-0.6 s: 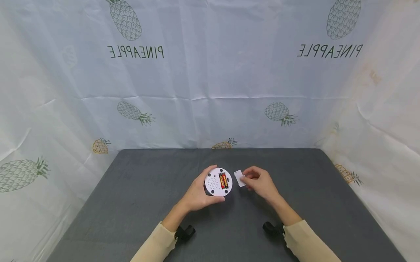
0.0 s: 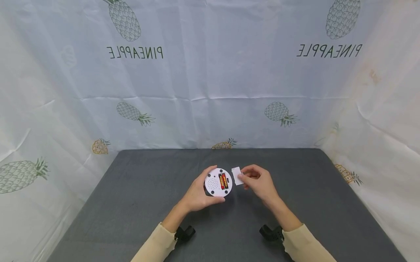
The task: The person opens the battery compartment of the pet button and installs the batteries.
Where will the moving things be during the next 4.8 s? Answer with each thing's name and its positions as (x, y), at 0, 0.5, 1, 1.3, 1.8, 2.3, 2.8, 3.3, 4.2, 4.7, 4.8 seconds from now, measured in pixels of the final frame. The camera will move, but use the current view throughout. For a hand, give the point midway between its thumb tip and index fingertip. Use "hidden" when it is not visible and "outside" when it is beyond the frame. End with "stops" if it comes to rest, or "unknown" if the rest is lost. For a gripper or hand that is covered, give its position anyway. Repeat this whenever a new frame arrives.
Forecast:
small white battery cover: (238, 175) (232, 176) (227, 179) (225, 181) (224, 182) (224, 181) (224, 182) (225, 182) (227, 184) stops
right hand: (240, 176) (235, 177) (229, 180) (227, 182) (227, 180) (228, 179) (228, 181) stops

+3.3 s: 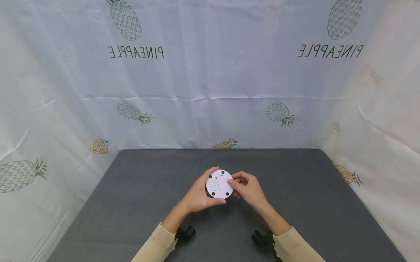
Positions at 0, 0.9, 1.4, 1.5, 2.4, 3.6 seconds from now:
round white and green pet button: (220, 184) (222, 185) (225, 185) (225, 184) (227, 178) (229, 188)

